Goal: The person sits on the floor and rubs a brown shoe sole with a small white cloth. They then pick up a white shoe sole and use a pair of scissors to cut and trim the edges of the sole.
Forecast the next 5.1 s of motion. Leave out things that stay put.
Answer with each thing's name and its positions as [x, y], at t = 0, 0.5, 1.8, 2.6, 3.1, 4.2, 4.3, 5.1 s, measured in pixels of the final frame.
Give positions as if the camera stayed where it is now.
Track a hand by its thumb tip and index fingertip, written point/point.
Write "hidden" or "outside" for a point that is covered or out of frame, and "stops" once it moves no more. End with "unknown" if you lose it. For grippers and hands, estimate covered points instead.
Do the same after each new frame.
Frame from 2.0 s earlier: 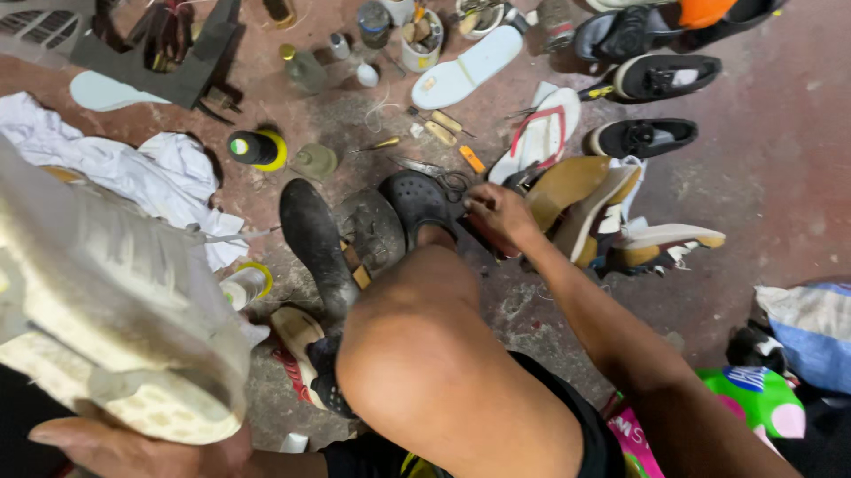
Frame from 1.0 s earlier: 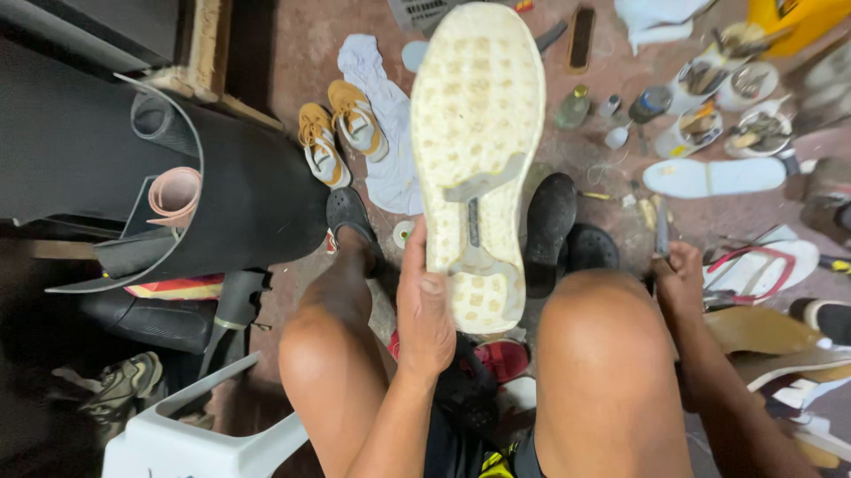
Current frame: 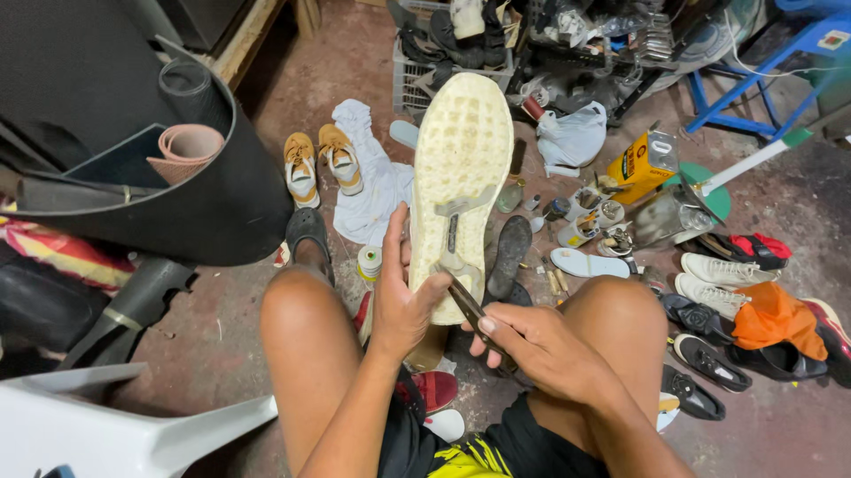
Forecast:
white sneaker with cream sole: [459, 197] [449, 205] [349, 162] [355, 200] [465, 215] [516, 264] [514, 266] [507, 264]
dark metal scissors: [476, 316] [462, 329] [455, 336] [469, 251] hidden [574, 344] [565, 339] [543, 338]
left hand: [447, 276]/[404, 209] [431, 266]/[401, 216] [363, 244]/[353, 222] [371, 273]/[335, 217] [462, 279]/[440, 226] [487, 288]/[481, 253] [485, 288]/[483, 255] [475, 287]/[478, 257]
right hand: [485, 322]/[471, 338] [471, 326]/[450, 341] [456, 352]/[444, 322] [461, 258]/[458, 271] unknown

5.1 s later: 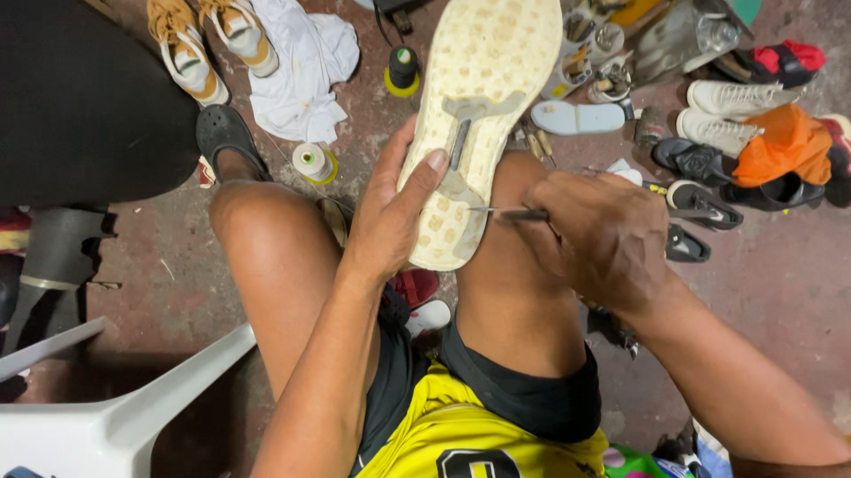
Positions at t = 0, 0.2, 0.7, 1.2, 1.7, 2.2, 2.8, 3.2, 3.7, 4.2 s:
white sneaker with cream sole: [476, 119] [471, 119] [468, 117] [468, 113] [465, 111] [463, 111] [456, 115] [460, 116] [456, 117] [451, 117]
dark metal scissors: [535, 214] [528, 243] [538, 245] [544, 218] [536, 248] [523, 263] [536, 233] [531, 251] [530, 243] [547, 235]
left hand: [438, 158]/[434, 116] [434, 157]/[429, 114] [436, 158]/[427, 113] [436, 153]/[429, 113] [440, 150]/[425, 111] [437, 150]/[425, 111] [433, 148]/[426, 115] [434, 149]/[423, 113] [433, 150]/[422, 113] [430, 156]/[415, 114]
right hand: [506, 231]/[538, 226] [507, 242]/[533, 233] [512, 241]/[534, 232] [508, 233]/[538, 230] [507, 242]/[537, 239] [505, 257]/[530, 250] [504, 246]/[532, 240] [507, 252]/[534, 246] [507, 251]/[534, 243] [513, 240]/[544, 233]

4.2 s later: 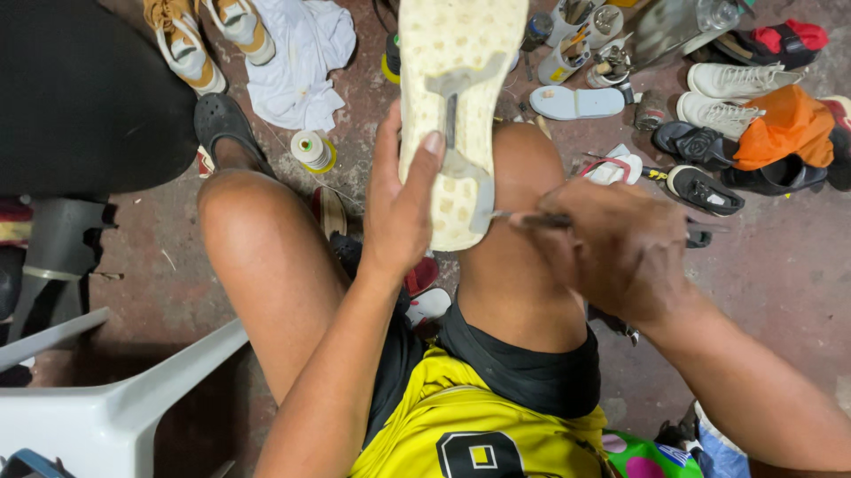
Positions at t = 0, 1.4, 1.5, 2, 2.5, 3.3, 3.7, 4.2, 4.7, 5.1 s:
white sneaker with cream sole: [456, 98] [481, 106] [478, 104] [483, 108] [487, 113] [499, 118] [476, 106] [469, 105] stops
dark metal scissors: [553, 219] [540, 213] [542, 194] [544, 214] [538, 221] [541, 213] [549, 198] [555, 195] [554, 198] [543, 218]
left hand: [435, 139]/[419, 95] [444, 150]/[428, 94] [443, 150]/[429, 94] [446, 152]/[430, 91] [450, 155]/[435, 92] [459, 161]/[448, 95] [451, 154]/[433, 98] [447, 156]/[424, 102] [441, 153]/[427, 100] [440, 153]/[426, 101]
right hand: [518, 224]/[550, 217] [504, 205]/[543, 205] [505, 200]/[545, 202] [503, 212]/[545, 210] [504, 211]/[542, 208] [508, 207]/[553, 204] [515, 201]/[549, 201] [522, 192]/[552, 195] [514, 200]/[548, 202] [513, 208]/[548, 210]

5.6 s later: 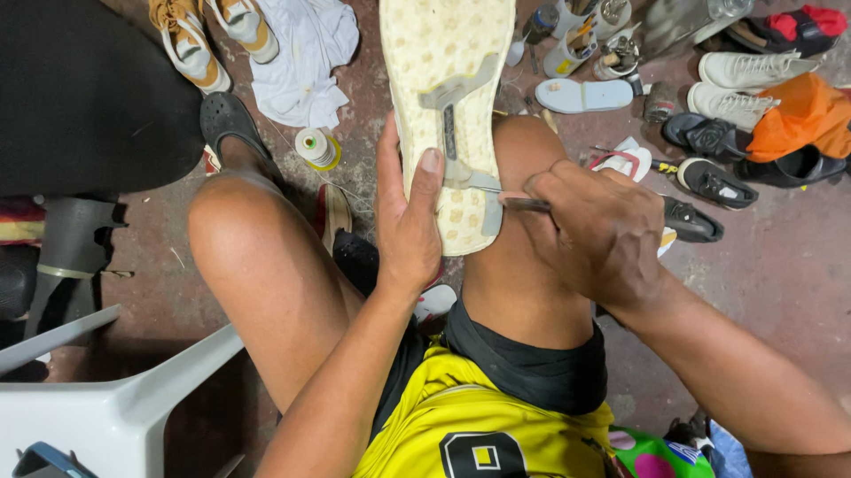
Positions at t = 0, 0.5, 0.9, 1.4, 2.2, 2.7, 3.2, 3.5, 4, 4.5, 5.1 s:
white sneaker with cream sole: [448, 104] [445, 101] [433, 97] [428, 93] [431, 99] [434, 102] [416, 82] [326, 12] [168, 90] [219, 224] [272, 214]
dark metal scissors: [537, 203] [541, 200] [545, 176] [535, 196] [541, 191] [534, 208] [547, 223] [667, 154] [457, 144] [408, 174] [429, 150]
left hand: [434, 154]/[407, 105] [434, 154]/[398, 108] [430, 156]/[391, 111] [376, 168]/[386, 109] [374, 155]/[388, 110] [371, 144]/[396, 99] [351, 135]/[381, 85] [308, 111]/[327, 38] [267, 202]/[232, 118] [287, 286]/[240, 233] [309, 328]/[269, 306]
right hand: [509, 197]/[538, 193] [512, 190]/[542, 195] [516, 177]/[544, 182] [507, 186]/[534, 189] [506, 187]/[538, 187] [500, 204]/[537, 202] [528, 216]/[552, 211] [640, 123]/[623, 141] [404, 130]/[400, 85] [357, 235]/[358, 160] [379, 243]/[357, 119]

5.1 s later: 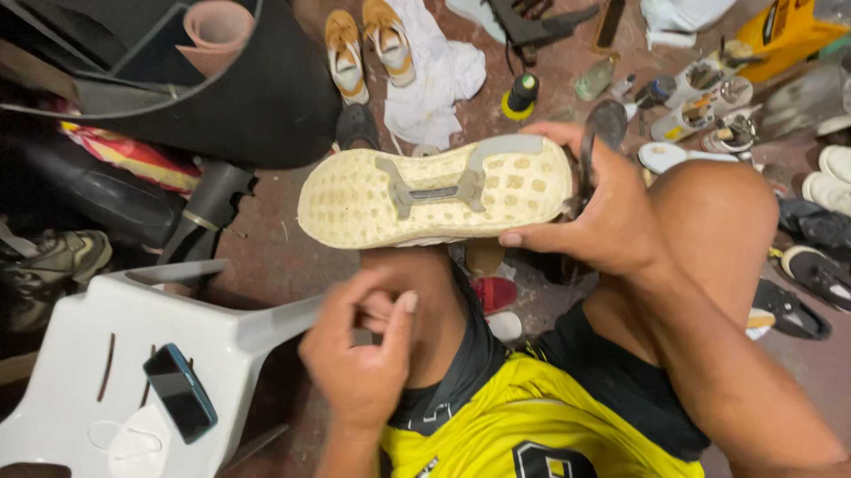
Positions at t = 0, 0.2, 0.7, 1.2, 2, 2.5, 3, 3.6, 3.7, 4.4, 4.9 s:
white sneaker with cream sole: [433, 191] [477, 220] [496, 232] [495, 236] [491, 238] [492, 234] stops
dark metal scissors: [582, 179] [632, 181] [741, 246] [642, 248] [610, 259] [600, 254] [600, 261] [596, 265] [598, 253] [596, 274] [592, 267]
left hand: [421, 295]/[394, 266] [470, 307]/[406, 189] [520, 285]/[520, 197] [515, 286]/[519, 203] [517, 292]/[519, 206] [516, 284]/[512, 203] [515, 283]/[515, 207] [513, 282]/[512, 205] [513, 281]/[511, 205] [513, 279]/[513, 201] [511, 274]/[511, 199]
right hand: [510, 242]/[528, 139] [555, 270]/[558, 148] [683, 264]/[688, 205] [622, 265]/[634, 237] [616, 266]/[602, 241] [614, 264]/[596, 239] [614, 269]/[595, 242] [603, 273]/[589, 246] [605, 274]/[591, 245] [610, 281]/[587, 253] [606, 282]/[584, 253]

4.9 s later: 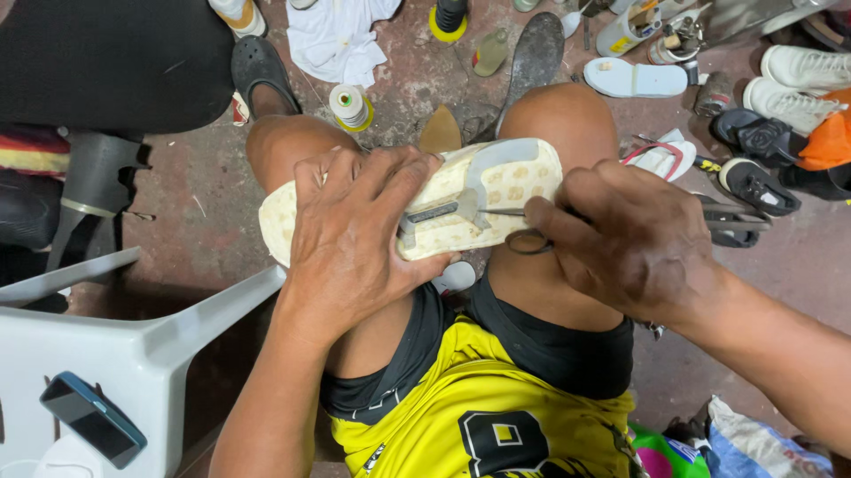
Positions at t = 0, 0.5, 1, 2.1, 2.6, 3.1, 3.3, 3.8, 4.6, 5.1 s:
dark metal scissors: [543, 224] [539, 232] [541, 232] [547, 237] [541, 219] [542, 227] [543, 223] [581, 216] [584, 172] [559, 167]
right hand: [560, 238]/[531, 211] [561, 243]/[526, 216] [561, 241]/[529, 215] [549, 241]/[539, 218] [555, 238]/[530, 212] [553, 233]/[533, 210] [552, 233]/[533, 210] [581, 229]/[569, 206] [585, 175]/[578, 166] [574, 166]/[560, 155]

